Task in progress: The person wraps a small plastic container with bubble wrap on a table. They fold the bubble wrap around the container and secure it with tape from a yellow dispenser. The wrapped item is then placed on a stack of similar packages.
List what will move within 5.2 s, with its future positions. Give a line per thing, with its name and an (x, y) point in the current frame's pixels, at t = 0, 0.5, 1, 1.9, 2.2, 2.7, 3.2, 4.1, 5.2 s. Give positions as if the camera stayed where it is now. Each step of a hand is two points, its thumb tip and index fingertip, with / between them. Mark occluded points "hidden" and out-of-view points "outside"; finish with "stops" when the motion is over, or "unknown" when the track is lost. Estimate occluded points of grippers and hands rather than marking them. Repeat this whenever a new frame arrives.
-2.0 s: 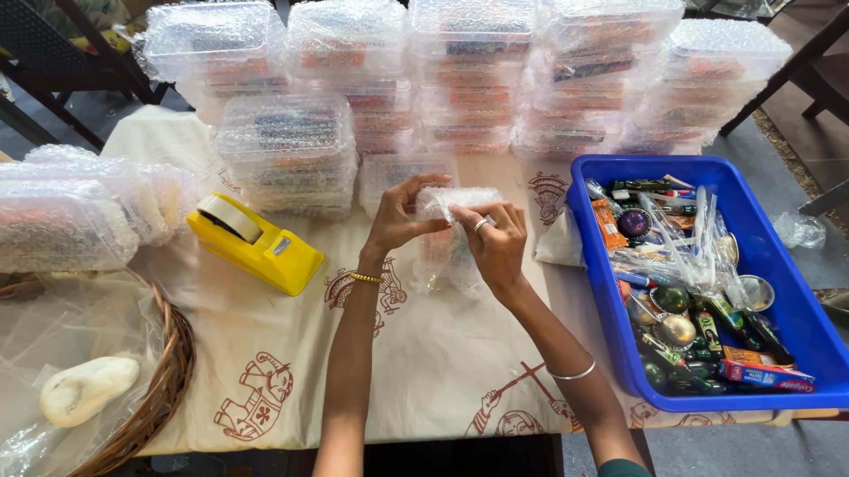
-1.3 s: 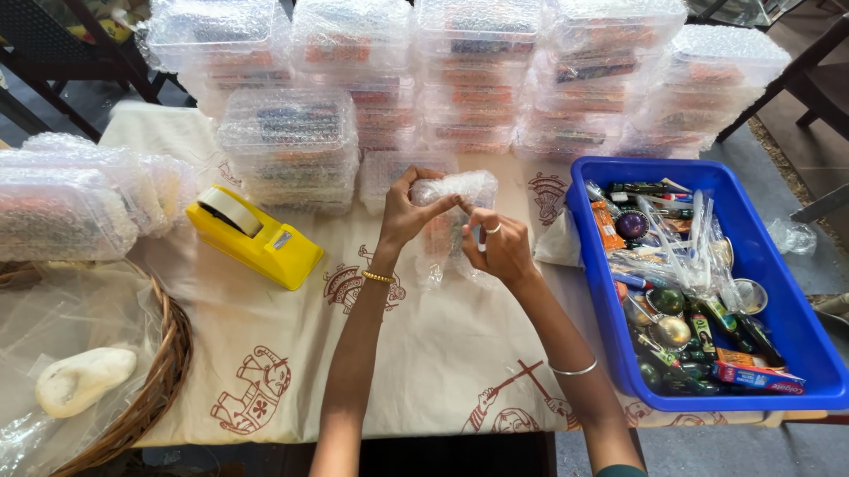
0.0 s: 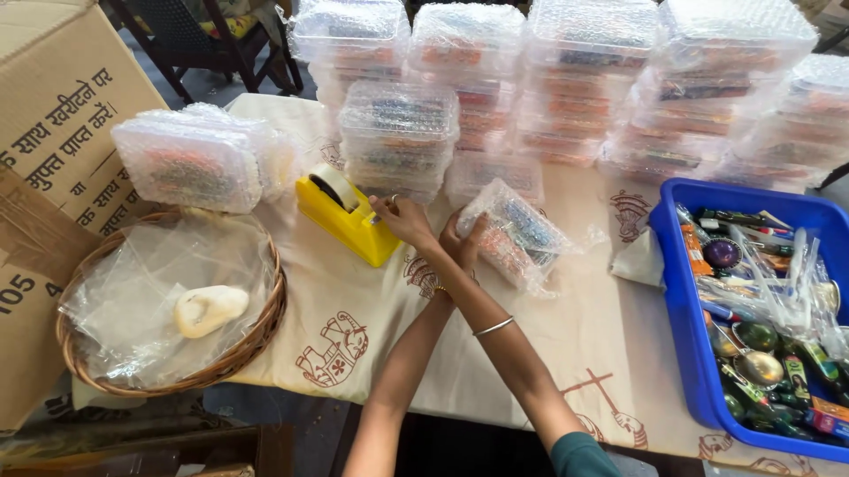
bubble-wrapped small plastic container: (515, 236) (516, 240) (518, 238) (521, 238) (513, 239) (499, 239) (501, 237) (499, 234) (463, 203)
left hand: (484, 216)/(471, 207) (486, 219)/(474, 208) (489, 219)/(477, 209) (491, 218)/(480, 209) (480, 223)/(467, 210) (483, 217)/(473, 208) (485, 218)/(472, 206) (487, 226)/(468, 206) (418, 208)/(414, 200)
right hand: (370, 200)/(377, 212) (363, 202)/(363, 209) (387, 204)/(377, 206) (392, 226)/(399, 235) (395, 232)/(405, 237) (493, 191)/(499, 209) (483, 207)/(496, 219) (496, 227)/(527, 229) (443, 273)/(459, 255)

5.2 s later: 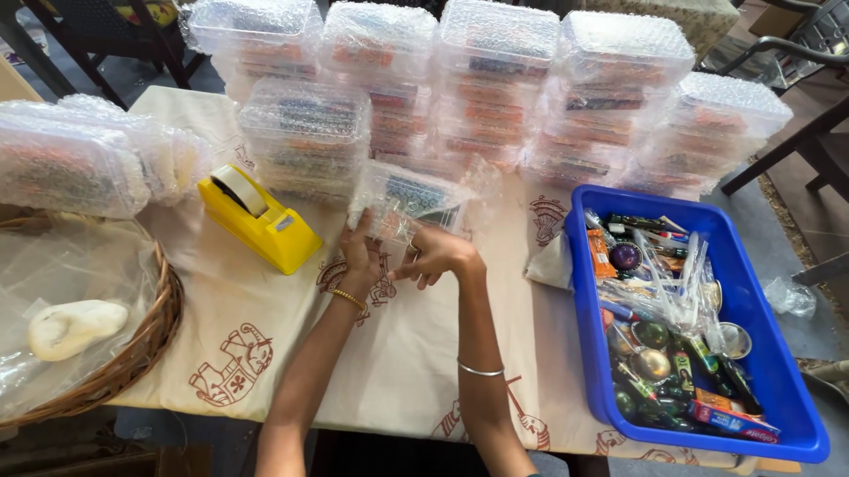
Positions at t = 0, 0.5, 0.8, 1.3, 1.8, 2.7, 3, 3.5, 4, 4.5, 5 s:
bubble-wrapped small plastic container: (413, 207) (415, 183) (443, 202) (457, 225) (474, 233) (482, 236) (479, 235) (480, 236) (479, 240) (474, 234) (478, 245)
left hand: (367, 212)/(363, 204) (376, 222)/(386, 211) (432, 255)/(426, 232) (423, 234)/(415, 210) (479, 231)/(469, 183) (484, 251)/(483, 197) (486, 252)/(484, 196) (489, 252)/(484, 202) (493, 257)/(487, 202) (494, 223)/(469, 189) (488, 213)/(453, 198)
right hand: (393, 278)/(409, 259) (447, 248)/(508, 200) (470, 222)/(521, 187) (476, 222)/(491, 185) (518, 197)/(539, 192) (530, 207)/(519, 188) (514, 232)/(493, 202) (506, 207)/(503, 199) (503, 193)/(505, 188) (484, 197)/(485, 187) (514, 210)/(517, 183)

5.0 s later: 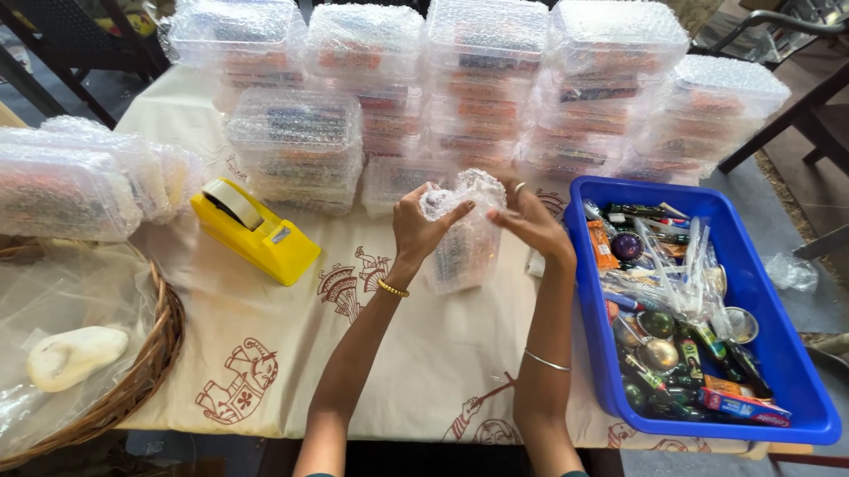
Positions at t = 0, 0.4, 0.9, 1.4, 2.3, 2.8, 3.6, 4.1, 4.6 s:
left hand: (472, 206)/(437, 192) (479, 196)/(455, 183) (463, 212)/(453, 172) (465, 193)/(449, 189) (461, 186)/(450, 181) (466, 194)/(457, 186) (464, 203)/(454, 183) (455, 198)/(456, 182) (464, 198)/(462, 179)
right hand: (497, 201)/(501, 173) (463, 217)/(472, 179) (465, 194)/(474, 176) (490, 199)/(501, 189) (486, 191)/(499, 184) (466, 203)/(483, 181) (475, 197)/(476, 185) (462, 201)/(476, 173) (471, 191)/(474, 182)

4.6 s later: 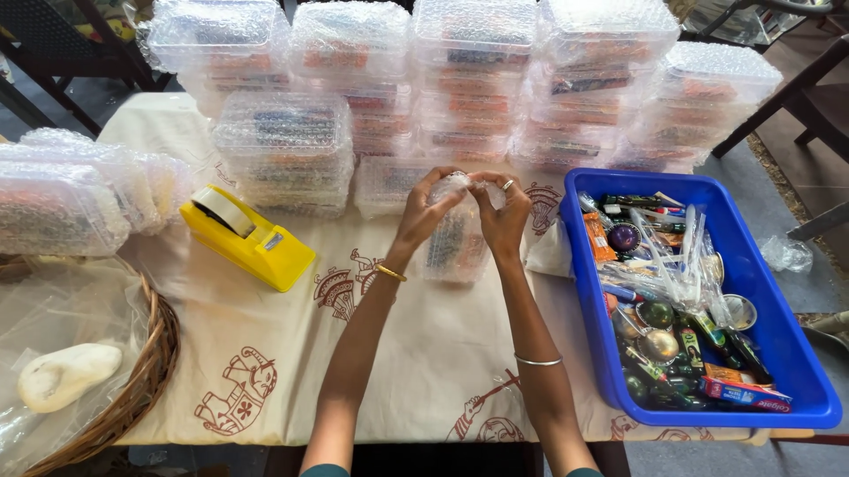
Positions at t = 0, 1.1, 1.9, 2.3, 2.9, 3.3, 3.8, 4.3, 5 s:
bubble-wrapped small plastic container: (455, 235) (459, 233) (427, 209) (437, 232) (440, 238) (438, 237) (438, 234) (443, 237) (439, 210)
left hand: (463, 192)/(460, 173) (465, 213)/(469, 180) (411, 205)/(394, 181) (413, 216)/(398, 195) (416, 221)/(401, 198) (415, 218)/(399, 197) (414, 219)/(399, 196) (401, 222)/(395, 207) (444, 206)/(438, 182)
right hand: (470, 184)/(472, 176) (468, 203)/(473, 197) (349, 241)/(344, 232) (272, 209)/(286, 220) (271, 208)/(270, 210) (296, 230)/(295, 230) (298, 239)/(308, 247) (326, 229)/(329, 230) (483, 164)/(478, 174)

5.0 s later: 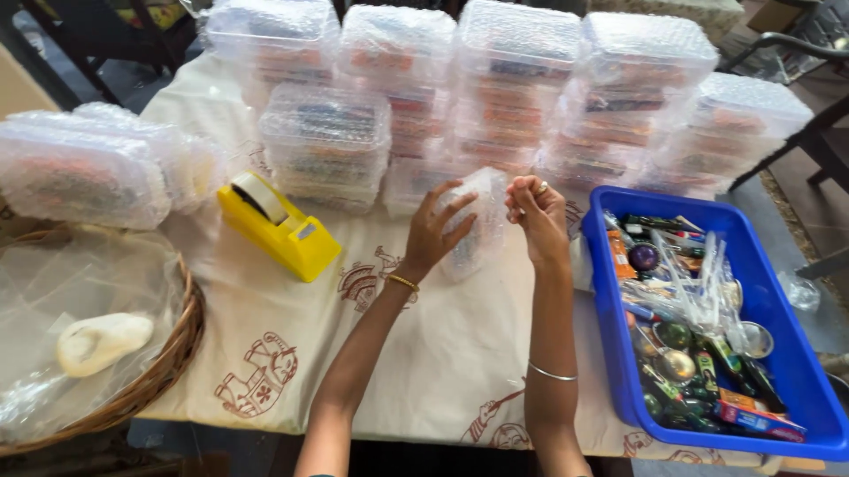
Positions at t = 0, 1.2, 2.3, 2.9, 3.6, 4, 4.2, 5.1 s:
bubble-wrapped small plastic container: (471, 223) (477, 226) (476, 226) (473, 226) (478, 238) (479, 241) (480, 242) (476, 234)
left hand: (476, 219)/(473, 196) (481, 225)/(469, 208) (477, 223)/(466, 204) (474, 224)/(479, 188) (477, 243)/(486, 206) (476, 248)/(487, 203) (480, 253)/(489, 206) (481, 242)/(480, 203)
right hand: (519, 183)/(513, 192) (486, 198)/(495, 216) (478, 199)/(498, 223) (475, 218)/(510, 231) (481, 235)/(486, 208) (482, 241)/(490, 210) (484, 243)/(491, 211) (480, 248)/(491, 207)

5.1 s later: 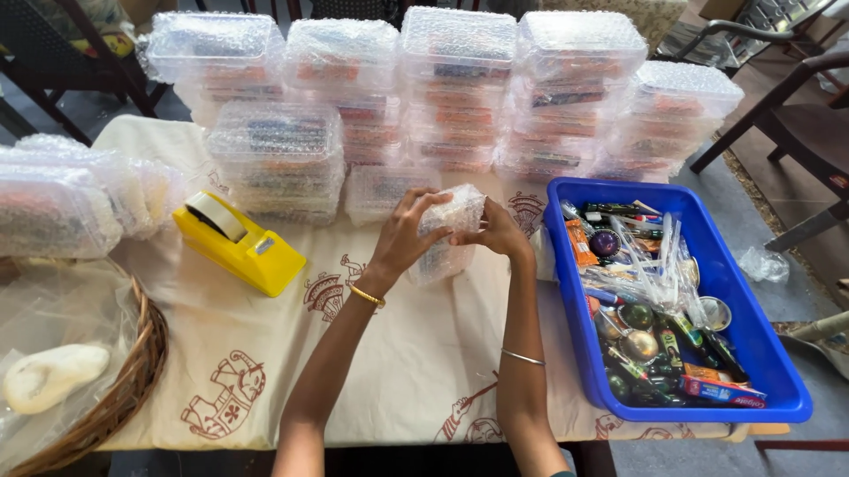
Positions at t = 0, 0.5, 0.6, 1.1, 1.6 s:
bubble-wrapped small plastic container: (448, 229) (444, 228) (451, 206) (433, 184) (403, 183)
left hand: (452, 236)/(448, 198) (439, 235)/(425, 195) (427, 230)/(397, 190) (414, 275)/(410, 272) (411, 276)/(407, 271)
right hand: (454, 243)/(462, 203) (465, 248)/(471, 215) (476, 231)/(490, 199) (438, 211)/(433, 188) (399, 212)/(398, 185)

